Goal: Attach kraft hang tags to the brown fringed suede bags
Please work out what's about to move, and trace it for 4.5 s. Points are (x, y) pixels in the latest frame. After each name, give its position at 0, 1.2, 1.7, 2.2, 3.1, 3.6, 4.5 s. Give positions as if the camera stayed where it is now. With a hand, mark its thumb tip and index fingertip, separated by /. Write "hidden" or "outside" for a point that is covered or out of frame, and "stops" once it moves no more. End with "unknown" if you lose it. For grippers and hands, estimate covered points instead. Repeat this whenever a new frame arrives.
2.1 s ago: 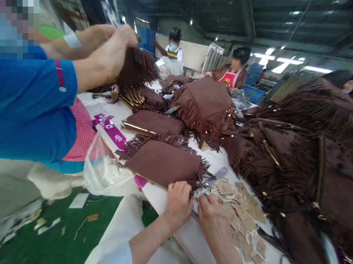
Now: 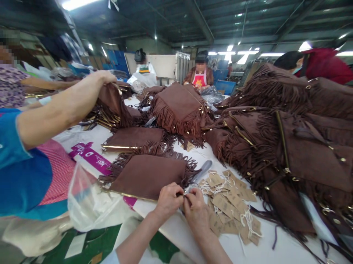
kraft hang tag: hidden hidden hidden (199, 238) (194, 233) (198, 231) (185, 227)
right hand: (187, 197)/(183, 198) (191, 203)/(187, 206) unknown

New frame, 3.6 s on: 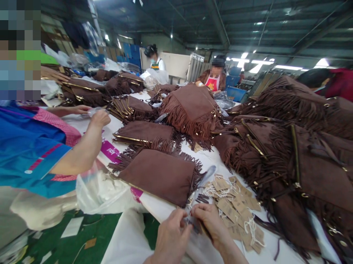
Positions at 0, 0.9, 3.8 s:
brown fringed suede bag: (159, 176) (159, 176) (155, 132)
kraft hang tag: (205, 230) (192, 224) (174, 153)
left hand: (187, 224)/(189, 221) (191, 237)/(189, 238) (152, 138)/(152, 141)
right hand: (194, 212)/(193, 216) (191, 211)/(192, 206) (216, 128)/(214, 131)

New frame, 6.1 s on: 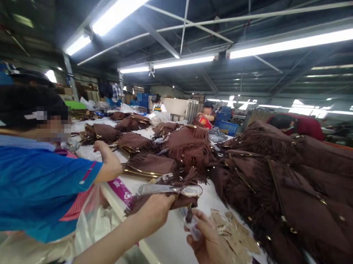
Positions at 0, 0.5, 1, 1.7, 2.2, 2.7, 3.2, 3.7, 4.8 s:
brown fringed suede bag: (160, 198) (162, 212) (161, 216) (162, 218) stops
left hand: (166, 204)/(177, 198) (174, 215)/(184, 211) (169, 239)/(183, 232) outside outside outside outside outside outside
right hand: (195, 214)/(191, 212) (197, 242)/(189, 236) (190, 258)/outside outside outside outside outside outside outside

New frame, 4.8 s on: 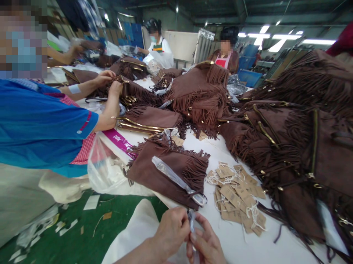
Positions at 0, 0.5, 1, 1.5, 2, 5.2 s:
brown fringed suede bag: (167, 172) (167, 172) (167, 172) (167, 172) (167, 172) (141, 149)
left hand: (184, 224)/(186, 228) (186, 218)/(184, 226) (186, 220)/(185, 226) (186, 223)/(182, 225) (186, 222)/(179, 221) (101, 83)/(107, 66)
right hand: (191, 232)/(192, 217) (185, 230)/(190, 219) (189, 222)/(186, 212) (191, 219)/(188, 221) (190, 214)/(188, 222) unknown

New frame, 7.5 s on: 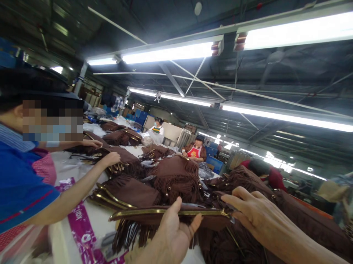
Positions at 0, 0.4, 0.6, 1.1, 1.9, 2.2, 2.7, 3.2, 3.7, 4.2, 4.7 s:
brown fringed suede bag: (165, 216) (162, 217) (160, 216) (153, 216) (154, 219) (157, 220) (156, 224) (152, 222) (146, 218) (143, 222) (140, 221)
left hand: (181, 196)/(184, 201) (180, 198)/(182, 201) (180, 200)/(182, 202) (176, 203)/(176, 205) (178, 207)/(178, 209) (182, 209)/(181, 210) (180, 212)/(180, 215) (177, 211)/(176, 212) (174, 215)/(174, 208) (172, 215)/(173, 211) (173, 216)/(175, 216)
right hand: (235, 209)/(225, 209) (234, 212)/(224, 212) (234, 218)/(226, 218) (228, 224)/(220, 224) (238, 225)/(228, 220) (237, 223)/(236, 229) (234, 227)/(236, 235) (233, 228)/(231, 232) (233, 253)/(216, 228) (216, 238)/(213, 230) (222, 244)/(207, 224)

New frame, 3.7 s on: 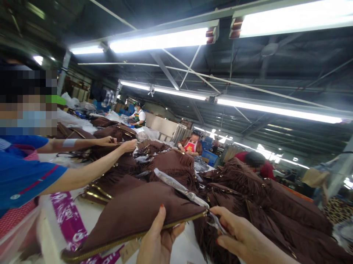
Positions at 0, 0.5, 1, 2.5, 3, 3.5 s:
brown fringed suede bag: (139, 214) (135, 218) (133, 217) (133, 227) outside outside
left hand: (168, 209)/(168, 202) (166, 209)/(167, 205) (166, 210)/(169, 209) (154, 236)/(155, 237) outside outside
right hand: (226, 242)/(210, 219) (209, 228)/(206, 221) (216, 233)/(201, 216) unknown

